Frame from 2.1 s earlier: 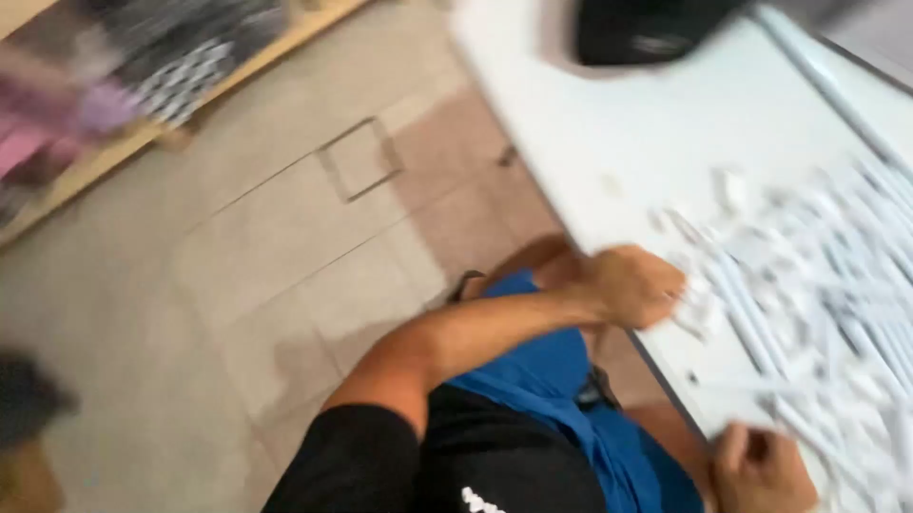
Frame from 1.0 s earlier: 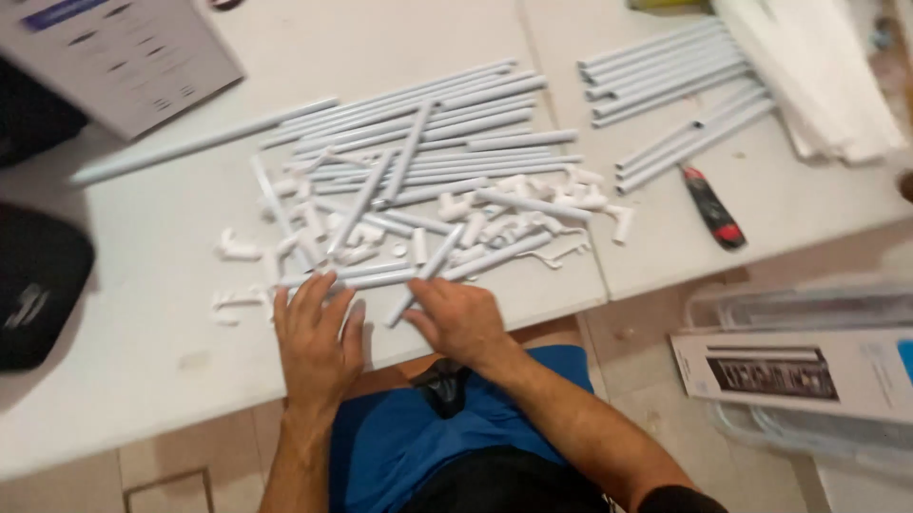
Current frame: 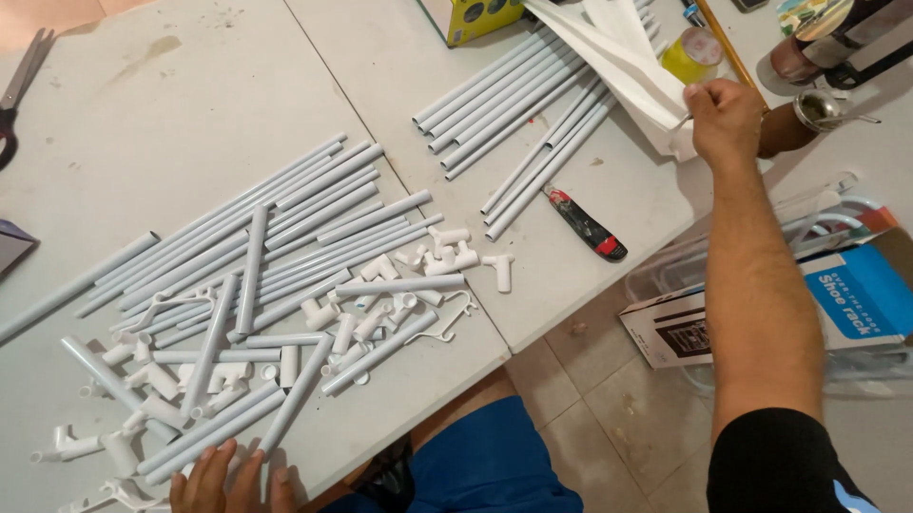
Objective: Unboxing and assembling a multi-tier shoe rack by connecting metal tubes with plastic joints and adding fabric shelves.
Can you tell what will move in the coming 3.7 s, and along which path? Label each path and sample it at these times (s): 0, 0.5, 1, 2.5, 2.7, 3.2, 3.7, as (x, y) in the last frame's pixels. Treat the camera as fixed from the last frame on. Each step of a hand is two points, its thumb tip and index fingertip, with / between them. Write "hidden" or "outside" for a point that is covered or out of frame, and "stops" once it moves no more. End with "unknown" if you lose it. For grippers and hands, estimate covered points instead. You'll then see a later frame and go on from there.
white fabric shelf sheet: (628, 64) (668, 108) (306, 436) (279, 457) (232, 447) outside outside
blue and white product box: (11, 247) (11, 247) (11, 247) (11, 247) (11, 247) (53, 484) (193, 384)
left hand: (279, 465)/(260, 459) (275, 478)/(253, 472) (323, 432)/(299, 392) outside outside outside (108, 403)/(46, 365)
right hand: (690, 88)/(687, 104) (867, 15)/(830, 39) outside/(373, 509) (432, 326)/(431, 311) (449, 283)/(450, 264) (355, 360)/(336, 297) (314, 414)/(295, 338)

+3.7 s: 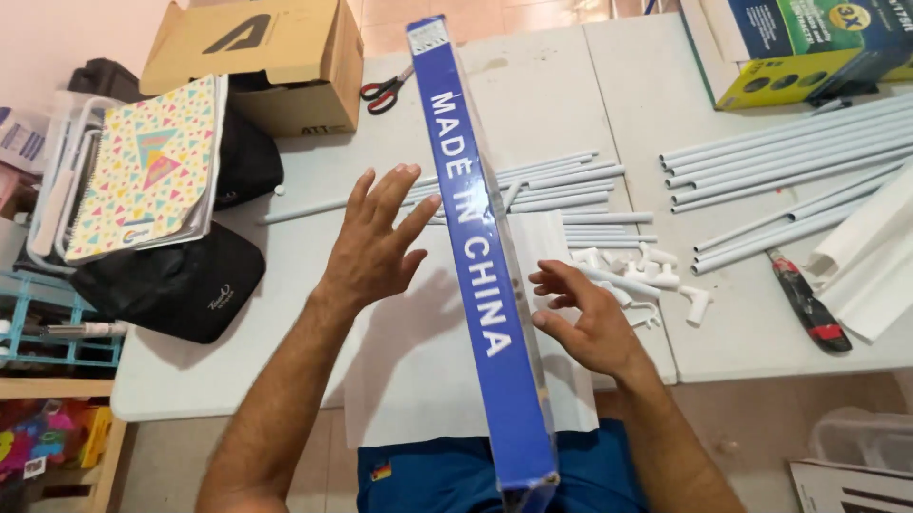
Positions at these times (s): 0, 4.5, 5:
white fabric shelf sheet: (435, 342) (355, 314) (333, 268)
blue and white product box: (478, 256) (148, 212) (148, 212)
left hand: (422, 249)/(444, 198) (351, 354)/(340, 335) (329, 345)/(347, 348)

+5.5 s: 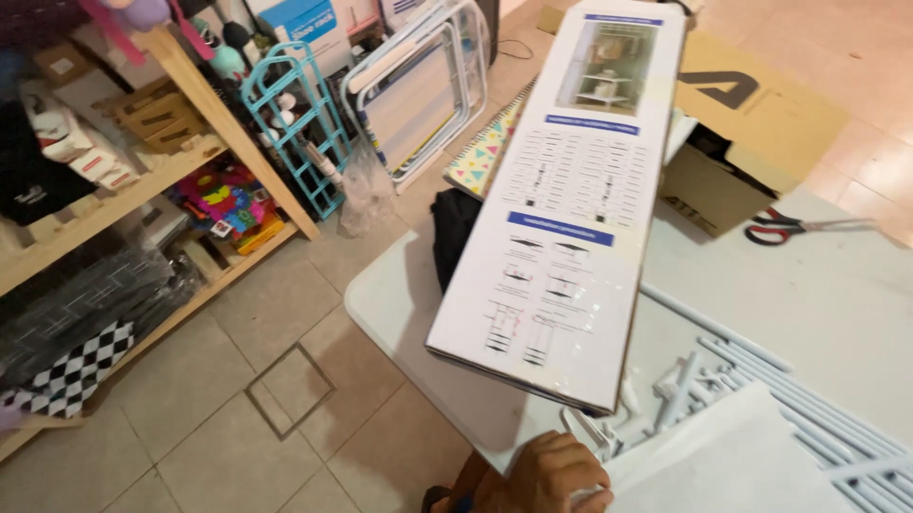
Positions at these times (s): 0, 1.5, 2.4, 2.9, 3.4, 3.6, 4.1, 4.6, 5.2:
white fabric shelf sheet: (720, 467) outside outside outside outside outside outside outside outside
left hand: (610, 488)/(599, 488) outside outside (891, 506)/(866, 486) outside outside outside outside outside
right hand: (792, 504)/(807, 499) outside outside outside unknown

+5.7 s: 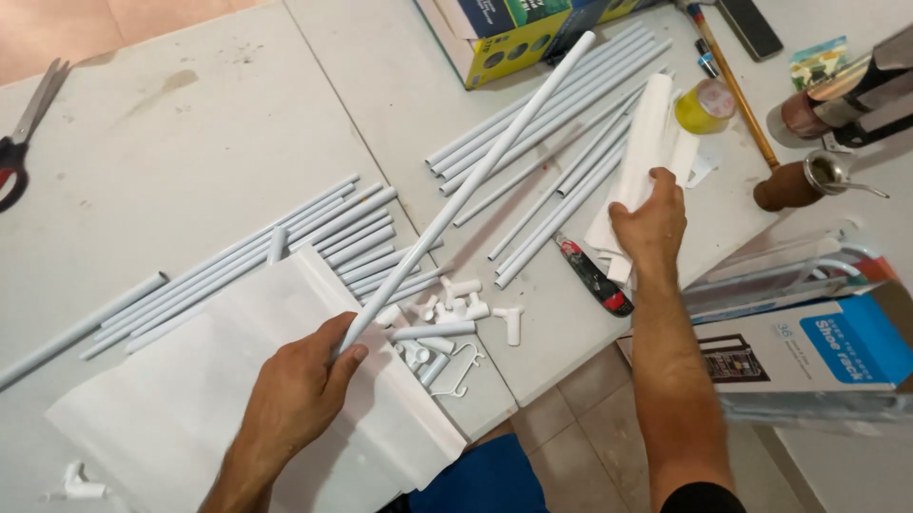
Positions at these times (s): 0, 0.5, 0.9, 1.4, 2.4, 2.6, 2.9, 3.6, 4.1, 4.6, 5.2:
white fabric shelf sheet: (242, 385) (242, 385) (242, 385) (242, 385) (283, 409) (287, 413) (278, 431) (263, 430) (252, 444) (259, 442) (272, 443)
curled white fabric shelf sheet: (649, 157) (758, 189) (764, 197) (709, 183) (659, 300) stops
long white metal tube: (468, 192) (573, 152) (596, 138) (534, 216) stops
short white metal tube: (388, 261) (388, 261) (388, 261) (388, 261) (437, 237) (350, 318) (404, 229) (397, 247) stops
medium white metal tube: (81, 331) (81, 331) (81, 331) (81, 331) (81, 331) (81, 331) (81, 331) (43, 335) (98, 217) (408, 322) (426, 314)
left hand: (359, 348)/(362, 327) (468, 251)/(456, 254) (483, 226)/(490, 205) (462, 285)/(471, 262) outside/(393, 496) outside/(395, 494) outside outside outside outside outside
right hand: (619, 203)/(652, 172) (728, 229)/(776, 214) (728, 240)/(771, 222) (688, 237)/(730, 220) (471, 259)/(466, 236) (390, 340)/(381, 297) (420, 243)/(421, 213) (104, 310)/(78, 298) (172, 230)/(181, 228) (415, 392)/(409, 368) (437, 424)/(459, 406)

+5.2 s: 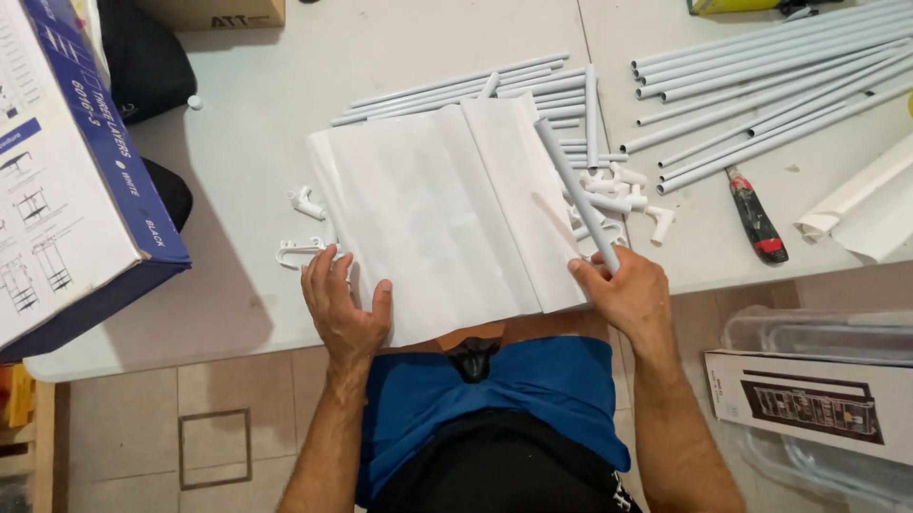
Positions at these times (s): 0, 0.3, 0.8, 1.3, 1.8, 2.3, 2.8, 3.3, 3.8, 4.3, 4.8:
white fabric shelf sheet: (445, 221) (444, 214) (410, 186) (409, 185) (404, 174) (434, 186) (436, 183) (423, 196) (440, 209) (432, 219) (432, 219)
medium white metal tube: (576, 197) (561, 195) (628, 205) (619, 248) (614, 274) (672, 258) (592, 165) (626, 207) (624, 141) (649, 111) (650, 110)
left hand: (386, 280)/(351, 256) (444, 287)/(425, 263) (551, 252)/(550, 235) (546, 247)/(538, 211) (536, 209)/(524, 222) (567, 223)/(557, 235) (591, 218)/(593, 205) (524, 151)/(523, 171) (551, 205)/(551, 197) (549, 205)/(546, 200) (562, 213)/(552, 193)
right hand: (575, 264)/(592, 265) (562, 274)/(569, 273) (658, 268)/(628, 276) (654, 307)/(637, 304) (653, 322)/(641, 314) (626, 299)/(627, 290) (581, 232)/(580, 227) (658, 258)/(648, 253) (570, 224)/(578, 213) (555, 219)/(552, 206) (567, 215)/(567, 211)

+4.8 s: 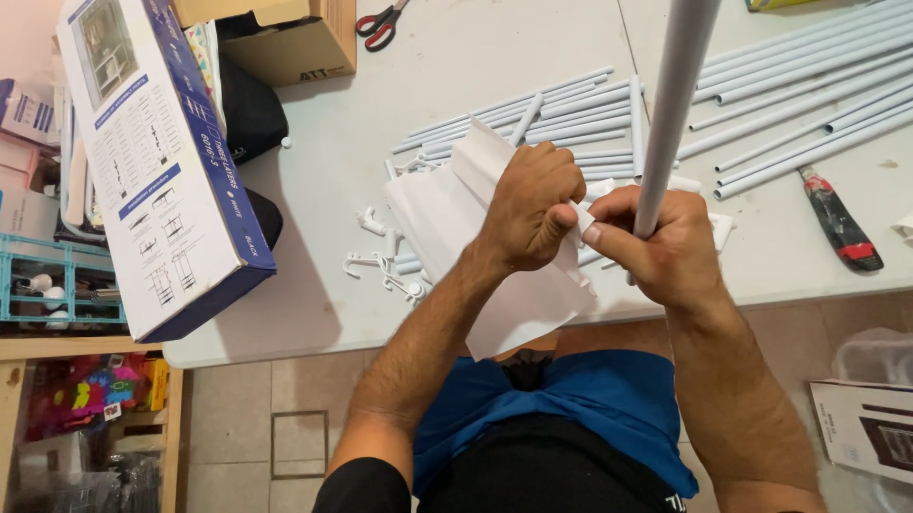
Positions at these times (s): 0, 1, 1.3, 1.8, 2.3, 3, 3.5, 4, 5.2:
white fabric shelf sheet: (464, 235) (501, 270) (519, 273) (520, 280) (477, 234) stops
medium white metal tube: (668, 125) (695, 169) (640, 143) (679, 124) (652, 107) (645, 113) (628, 116) (685, 217) (747, 227)
left hand: (571, 226)/(574, 208) (578, 220)/(582, 174) (612, 244)/(622, 194) (607, 250)/(619, 197) (613, 229)/(620, 189) (619, 219)/(619, 196) (610, 214)/(609, 193) (584, 204)/(584, 174) (597, 214)/(598, 188)
right hand: (589, 228)/(588, 224) (681, 232)/(681, 229) (616, 230)/(618, 218) (614, 228)/(609, 219) (617, 213)/(616, 211) (619, 207)/(618, 209) (663, 189)/(642, 201) (748, 246)/(739, 239) (761, 241)/(776, 234)

